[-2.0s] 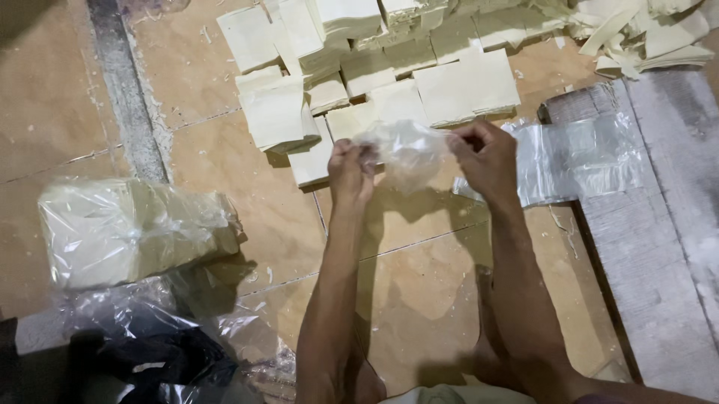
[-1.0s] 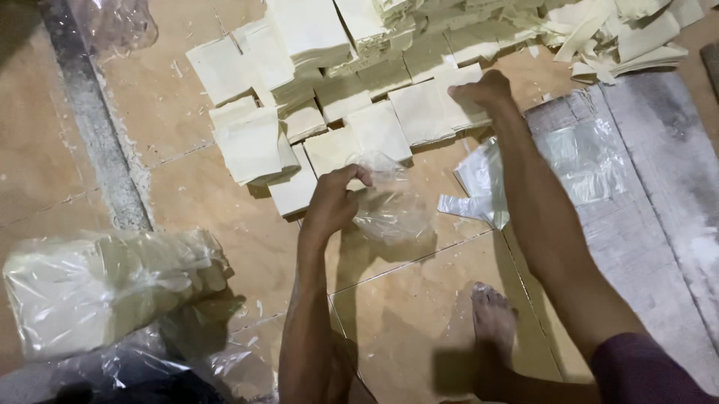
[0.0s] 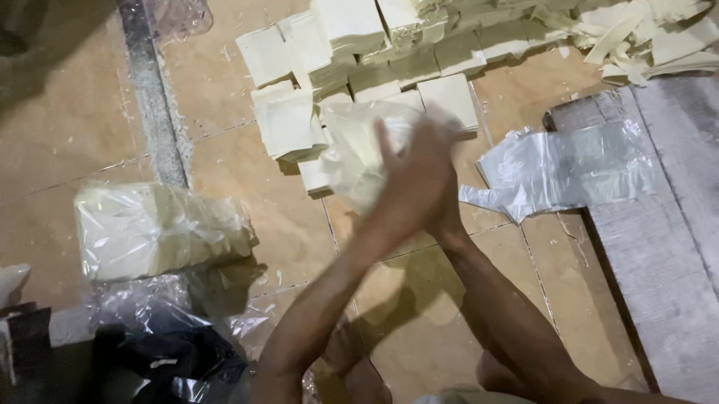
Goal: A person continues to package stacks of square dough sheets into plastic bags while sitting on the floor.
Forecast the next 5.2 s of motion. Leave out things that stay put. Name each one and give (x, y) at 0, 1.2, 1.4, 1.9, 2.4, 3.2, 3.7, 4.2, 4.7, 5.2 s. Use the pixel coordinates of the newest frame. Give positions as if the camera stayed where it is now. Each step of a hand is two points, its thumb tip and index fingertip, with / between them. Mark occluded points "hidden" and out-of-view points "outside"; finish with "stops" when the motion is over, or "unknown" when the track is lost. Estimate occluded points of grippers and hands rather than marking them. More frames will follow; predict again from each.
stack of square dough sheets: (388, 135) (378, 236) (379, 239) (392, 243) (391, 244) (389, 242) (391, 241) (387, 235) (391, 232) (404, 236)
clear plastic bag: hidden (374, 221) (374, 223) (397, 225) (398, 227) (387, 230) (390, 230) (387, 230) (392, 226) (408, 228)
left hand: (440, 176)/(432, 113) (402, 166)/(397, 171) (404, 165)/(410, 162) (412, 191)/(395, 159) (403, 195)/(400, 163) (400, 198)/(388, 187) (393, 182)/(389, 199) (376, 205)/(373, 219) (389, 199)/(392, 192) (401, 206)/(397, 181)
right hand: (406, 193)/(416, 139) (375, 228)/(378, 214) (399, 199)/(391, 215) (423, 182)/(414, 168) (434, 175)/(440, 183) (410, 187)/(411, 187) (416, 192)/(412, 194) (413, 216)/(410, 212) (400, 206)/(402, 194) (401, 201)/(411, 200)

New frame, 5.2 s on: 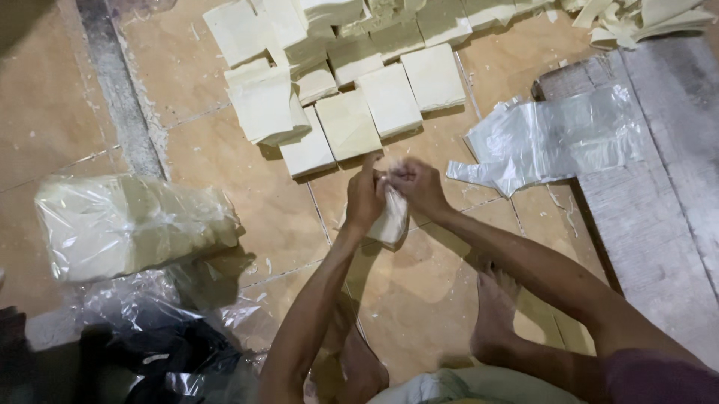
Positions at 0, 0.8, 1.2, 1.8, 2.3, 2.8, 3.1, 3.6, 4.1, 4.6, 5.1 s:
stack of square dough sheets: (388, 220) (392, 216) (374, 211) stops
clear plastic bag: (389, 211) (393, 211) (373, 208) stops
clear plastic bag: hidden hidden hidden hidden hidden (408, 164) (402, 164) (397, 153) (403, 151) (406, 160) (395, 145)
bunch of flat plastic bags: (582, 131) (582, 131) (568, 127) (436, 151) (417, 161) (515, 134) (538, 118) (527, 119) (551, 115) stops
left hand: (387, 187)/(383, 161) (385, 190)/(381, 192) (401, 169)/(404, 155) (420, 152)/(415, 150) (424, 148)/(409, 158) (396, 153)/(399, 152) (413, 163)/(403, 160) (393, 151)/(382, 150) (385, 162)/(377, 153) (405, 145)/(394, 142) (387, 135)/(372, 119)
right hand: (388, 182)/(397, 181) (409, 190)/(408, 188) (508, 142)/(511, 141) (430, 148)/(443, 114) (425, 165)/(419, 133) (554, 139)/(553, 120) (412, 170)/(407, 148) (542, 115)/(554, 105) (456, 121)/(460, 120) (405, 151)/(407, 144) (394, 146)/(390, 150)

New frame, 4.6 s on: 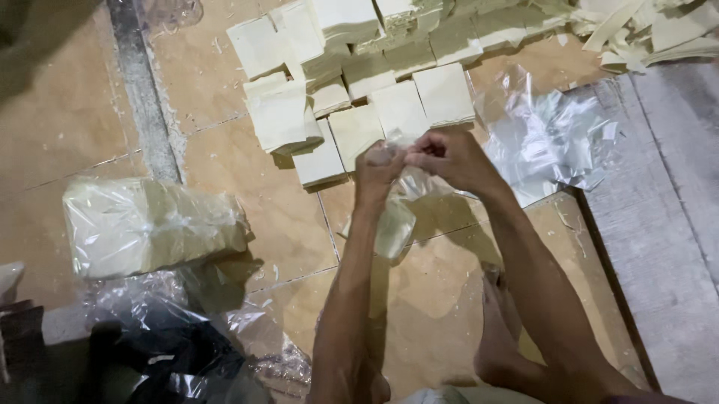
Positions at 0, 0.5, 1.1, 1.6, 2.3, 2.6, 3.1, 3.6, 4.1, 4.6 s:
stack of square dough sheets: (444, 95) (444, 95) (444, 95) (442, 86) (408, 143) (424, 134) (438, 142) (396, 231) (388, 230) (381, 235)
clear plastic bag: (413, 176) (403, 162) (413, 162) (386, 131) (365, 120) (417, 127) (446, 151) (398, 221) (388, 220) (382, 227)
left hand: (413, 161)/(403, 159) (396, 152)/(382, 136) (364, 178)/(384, 160) (336, 172)/(358, 135) (405, 154)/(411, 94) (409, 173)/(409, 130) (460, 226)/(463, 213) (390, 158)/(384, 168) (405, 183)/(393, 177) (378, 185)/(373, 178)
right hand: (413, 167)/(415, 161) (402, 162)/(398, 166) (483, 88)/(492, 92) (435, 97)/(445, 79) (398, 182)/(419, 123) (435, 155)/(435, 143) (423, 145)/(417, 134) (400, 202)/(390, 204) (380, 205)/(382, 215) (398, 246)/(390, 202)

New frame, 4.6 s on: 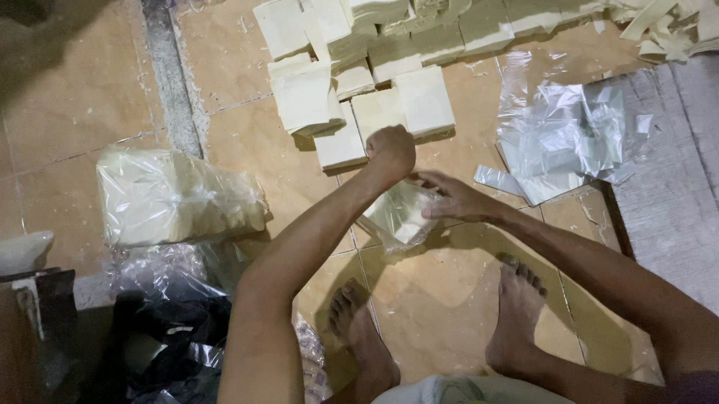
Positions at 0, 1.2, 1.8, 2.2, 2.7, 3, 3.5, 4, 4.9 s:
clear plastic bag: (402, 209) (427, 204) (407, 205) (405, 207) (404, 205) (407, 205) (407, 210) stops
left hand: (400, 168)/(395, 161) (423, 161)/(424, 128) (409, 154)/(415, 131) (415, 178)/(418, 164) (409, 164)/(407, 161) (413, 177)/(405, 173) (390, 171)/(389, 182) (406, 185)/(405, 162) (416, 191)/(413, 187)
right hand: (420, 226)/(412, 184) (463, 186)/(460, 192) (430, 167)/(438, 141) (424, 170)/(422, 166) (415, 170)/(409, 174) (423, 165)/(418, 172) (430, 181)/(421, 187) (414, 196)/(413, 193) (417, 188)/(420, 190)

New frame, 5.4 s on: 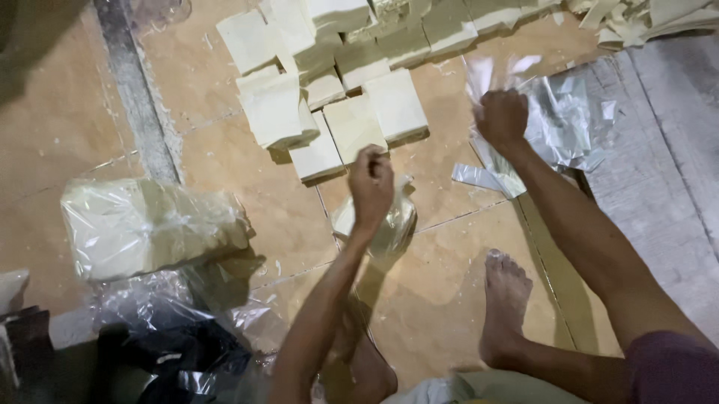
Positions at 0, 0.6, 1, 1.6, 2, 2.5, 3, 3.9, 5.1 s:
stack of square dough sheets: (395, 103) (395, 103) (395, 103) (395, 103) (395, 103) (395, 103) (395, 103) (391, 107) (384, 148)
clear plastic bag: (498, 81) (397, 138) (375, 141) (364, 152) (352, 161) (360, 157) (371, 139) (295, 118) (366, 143)
left hand: (387, 169)/(387, 159) (401, 149)/(407, 146) (388, 146)/(382, 161) (376, 144)/(375, 171) (389, 153)/(369, 153) (388, 148)/(368, 157) (366, 130)/(357, 130) (276, 167)/(287, 137) (458, 170)/(479, 126)
right hand: (475, 116)/(483, 110) (402, 137)/(401, 122) (411, 139)/(425, 104) (397, 144)/(399, 137) (402, 145)/(402, 142) (385, 149)/(388, 144) (384, 149)/(380, 167) (388, 118)/(410, 115) (429, 173)/(410, 129)

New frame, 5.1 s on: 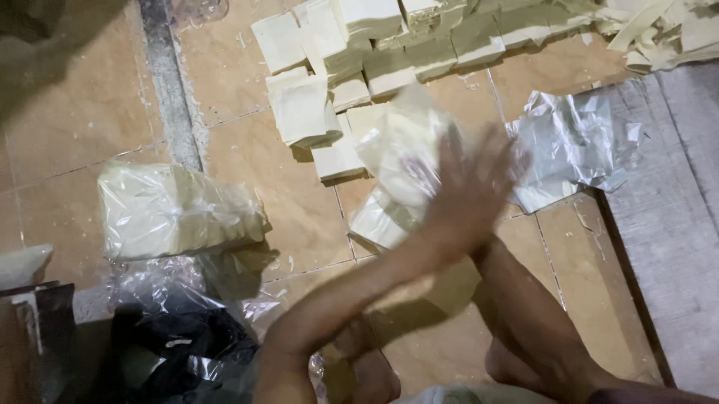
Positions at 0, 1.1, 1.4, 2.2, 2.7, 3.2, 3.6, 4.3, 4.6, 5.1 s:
stack of square dough sheets: (416, 151) (394, 161) (396, 222) (407, 224) (402, 228) stops
clear plastic bag: (404, 144) (411, 172) (396, 212) (409, 208) (404, 217) (403, 217) (405, 216) (406, 221) stops
left hand: (487, 178)/(512, 137) (440, 92)/(429, 110) (413, 151)/(411, 157) (411, 159)/(395, 124) (414, 181)/(418, 162) (413, 187)/(412, 131) (405, 173)/(404, 168) (392, 193)/(383, 197) (404, 179)/(407, 190) (409, 199)/(413, 171)
right hand: (456, 180)/(443, 136) (431, 186)/(422, 172) (411, 205)/(402, 202) (428, 169)/(419, 162) (416, 184)/(416, 182) (417, 176)/(416, 176) (415, 182)/(410, 181) (432, 199)/(438, 208) (415, 200)/(412, 188) (419, 196)/(415, 191)

